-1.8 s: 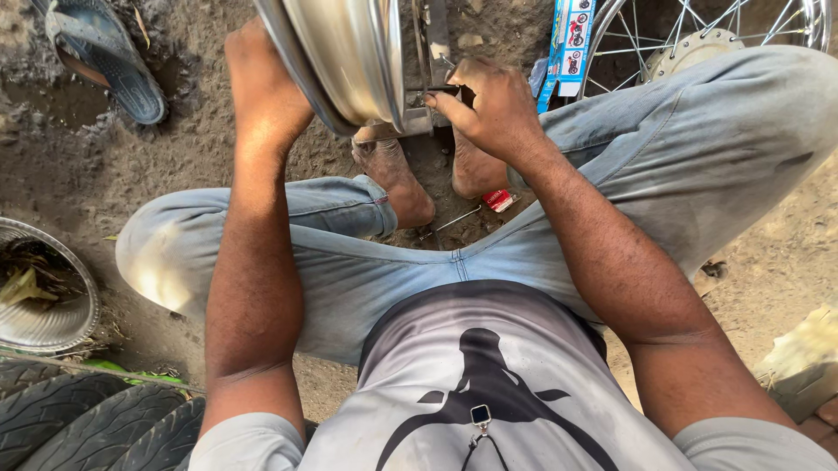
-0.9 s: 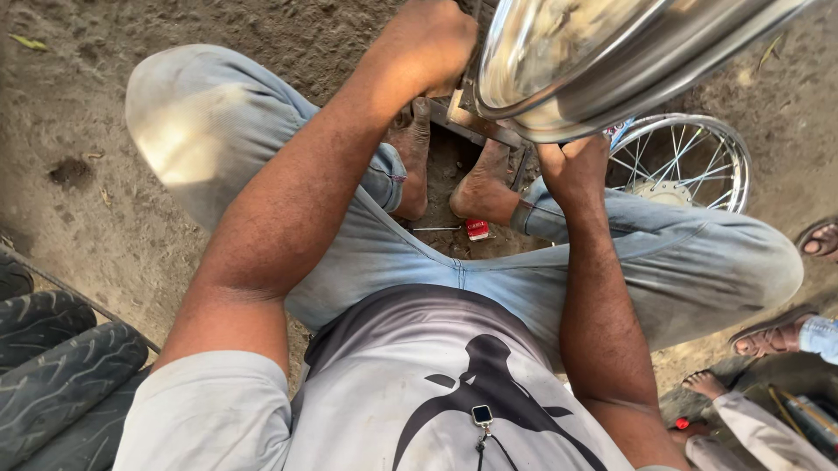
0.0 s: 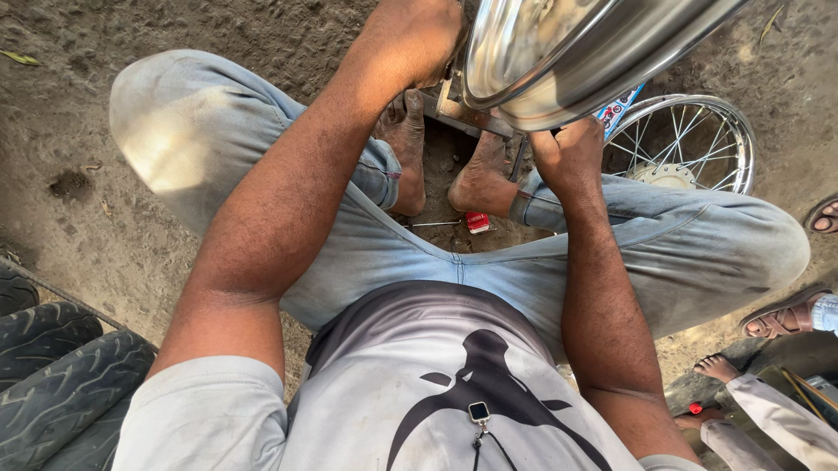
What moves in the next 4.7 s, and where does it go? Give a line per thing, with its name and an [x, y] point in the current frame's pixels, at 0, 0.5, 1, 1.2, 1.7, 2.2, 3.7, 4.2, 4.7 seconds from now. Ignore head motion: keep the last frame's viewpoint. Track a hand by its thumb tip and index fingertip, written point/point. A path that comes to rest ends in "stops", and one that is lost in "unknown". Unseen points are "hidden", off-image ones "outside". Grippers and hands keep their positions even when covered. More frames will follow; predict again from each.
chrome spoked wheel rim: [576, 46] [576, 46] [576, 46] [576, 46] [571, 60] [564, 78] [573, 100] [591, 99] [573, 102]
left hand: [435, 40]/[439, 29] [450, 45]/[453, 37] [451, 46]/[464, 24] [450, 43]/[463, 26] unknown
right hand: [528, 116]/[533, 121] [534, 108]/[537, 109] [538, 97]/[548, 120] [536, 96]/[546, 119] [532, 102]/[538, 109] stops

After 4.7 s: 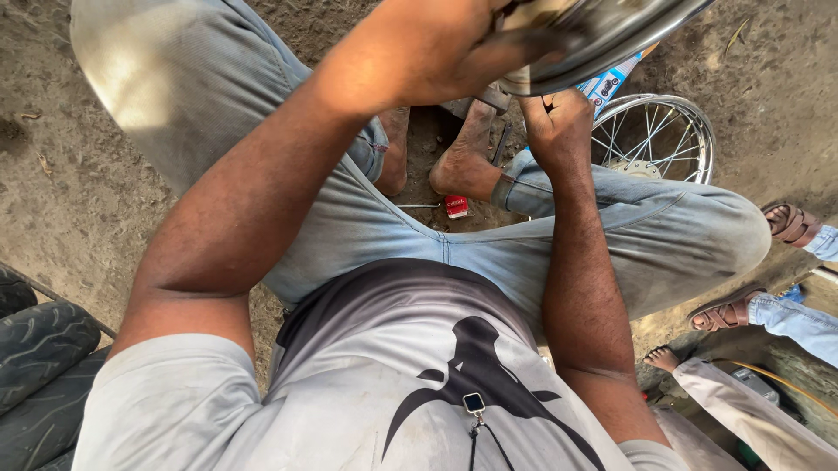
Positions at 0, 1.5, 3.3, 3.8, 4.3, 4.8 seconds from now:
chrome spoked wheel rim: [602, 33] [697, 9] hidden hidden [581, 25] [582, 23]
small metal spoke wrench: hidden hidden [587, 74] [552, 105] [548, 94] [540, 97]
left hand: [526, 62]/[517, 23] outside unknown
right hand: [518, 78]/[529, 114] [438, 67]/[441, 50] [570, 94]/[578, 79] [560, 99]/[555, 99] [552, 100]/[544, 89] [553, 101]/[541, 91]

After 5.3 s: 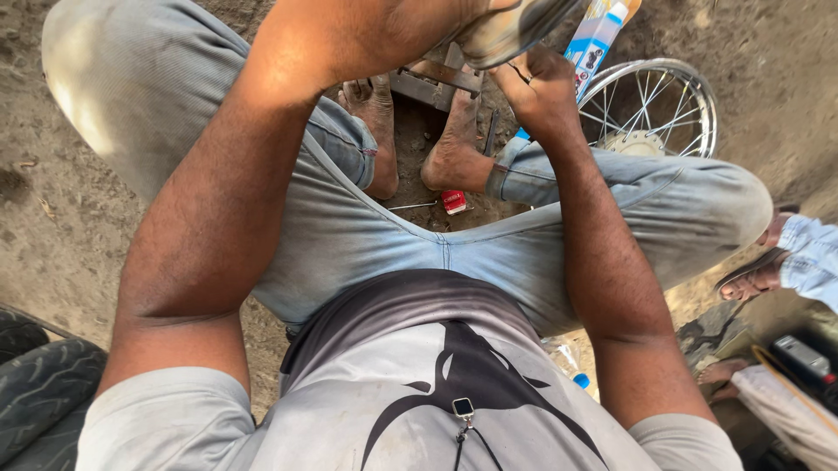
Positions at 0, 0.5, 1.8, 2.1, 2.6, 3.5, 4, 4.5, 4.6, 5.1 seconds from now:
chrome spoked wheel rim: [521, 17] [479, 48] [458, 38] [436, 35] [426, 34] outside outside outside outside outside
small metal spoke wrench: [516, 68] [495, 69] [488, 68] [486, 65] [484, 67] [534, 44] [546, 107] [521, 51] [528, 41] outside
right hand: [498, 64]/[498, 64] [482, 72]/[496, 91] [476, 74]/[489, 84] [474, 73]/[486, 79] [472, 74]/[482, 80] [532, 64]/[518, 47] [583, 60]/[574, 59] [545, 62]/[546, 44] [565, 55]/[560, 22] outside

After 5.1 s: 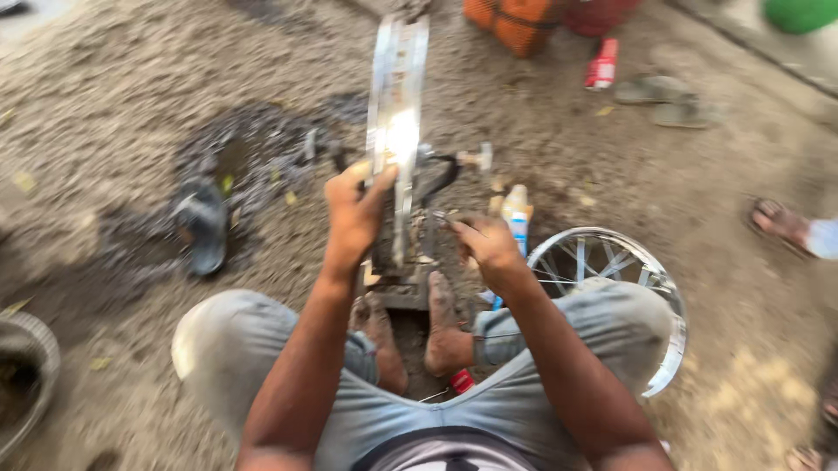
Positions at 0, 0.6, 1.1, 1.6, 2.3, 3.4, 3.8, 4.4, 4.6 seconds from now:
chrome spoked wheel rim: [395, 131] [401, 137] [407, 137] [409, 138] [408, 131] [400, 180] [401, 146] [409, 137] [396, 135]
small metal spoke wrench: [452, 222] [443, 174] [437, 162] hidden hidden [431, 209] [442, 201] [458, 188] [461, 182]
left hand: [393, 168]/[398, 167] [401, 167]/[407, 170] [405, 177]/[409, 178] [406, 180]/[411, 178] [403, 171]/[407, 169] [386, 169]/[382, 194] [397, 186]/[396, 178] [407, 175]/[415, 154] [402, 174]/[413, 150]
right hand: [458, 223]/[446, 227] [426, 172]/[427, 164] [441, 149]/[440, 157] [431, 192]/[435, 200] [427, 196]/[436, 209] [434, 210]/[434, 214] [433, 198]/[433, 200] [444, 187]/[449, 187] [447, 179]/[449, 184]

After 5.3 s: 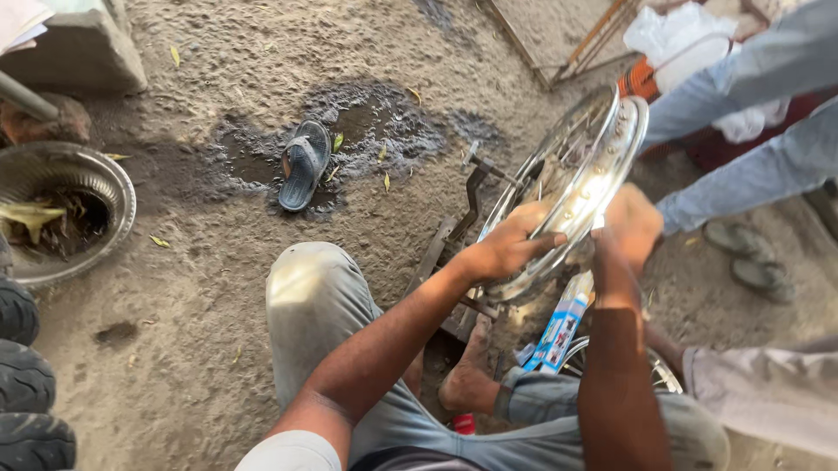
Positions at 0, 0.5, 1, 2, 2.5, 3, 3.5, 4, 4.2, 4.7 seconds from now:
chrome spoked wheel rim: [574, 190] [574, 193] [576, 189] [574, 188] [577, 191] [545, 193] [540, 192] [545, 188] [540, 187] [537, 193]
small metal spoke wrench: [598, 225] [597, 232] [579, 262] [599, 219] [574, 261] [577, 243] [549, 259] [560, 246] [570, 218] [574, 215]
left hand: [564, 239]/[574, 226] [563, 231]/[567, 220] [565, 224]/[565, 220] [564, 230]/[565, 225] [565, 225]/[563, 226] [553, 210]/[543, 211] [551, 209]/[548, 213] [548, 210]/[544, 212] [544, 218]/[550, 216] [544, 214]/[544, 211]
right hand: [605, 199]/[596, 205] [591, 235]/[596, 238] [563, 264]/[581, 272] [584, 225]/[586, 210] [563, 260]/[576, 265] [532, 262]/[590, 250] [523, 263]/[546, 275] [573, 242]/[560, 236] [589, 201]/[578, 200] [553, 230]/[571, 213]

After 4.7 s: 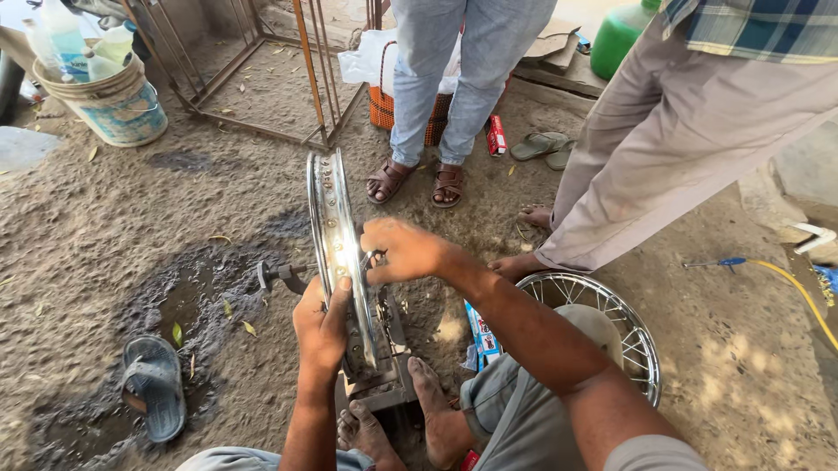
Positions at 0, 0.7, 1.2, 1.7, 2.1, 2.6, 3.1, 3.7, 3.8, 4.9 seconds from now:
small metal spoke wrench: [375, 255] [383, 287] [388, 269] [455, 326] [448, 325] [448, 342] [415, 335] hidden hidden hidden
left hand: [343, 281]/[347, 274] [344, 283]/[348, 285] [344, 282]/[343, 272] [321, 160]/[322, 181] [326, 314]/[325, 283] [300, 335]/[288, 319] [310, 357]/[301, 341] [331, 388]/[327, 374] [333, 387]/[334, 374] [335, 396]/[339, 373]
right hand: [369, 279]/[372, 255] [375, 298]/[388, 289] [377, 274]/[379, 271] [457, 326]/[453, 322] [445, 324]/[443, 320] [452, 347]/[449, 342] [415, 332]/[413, 331] [415, 350]/[415, 342] [412, 357]/[412, 349] [414, 370]/[413, 358]

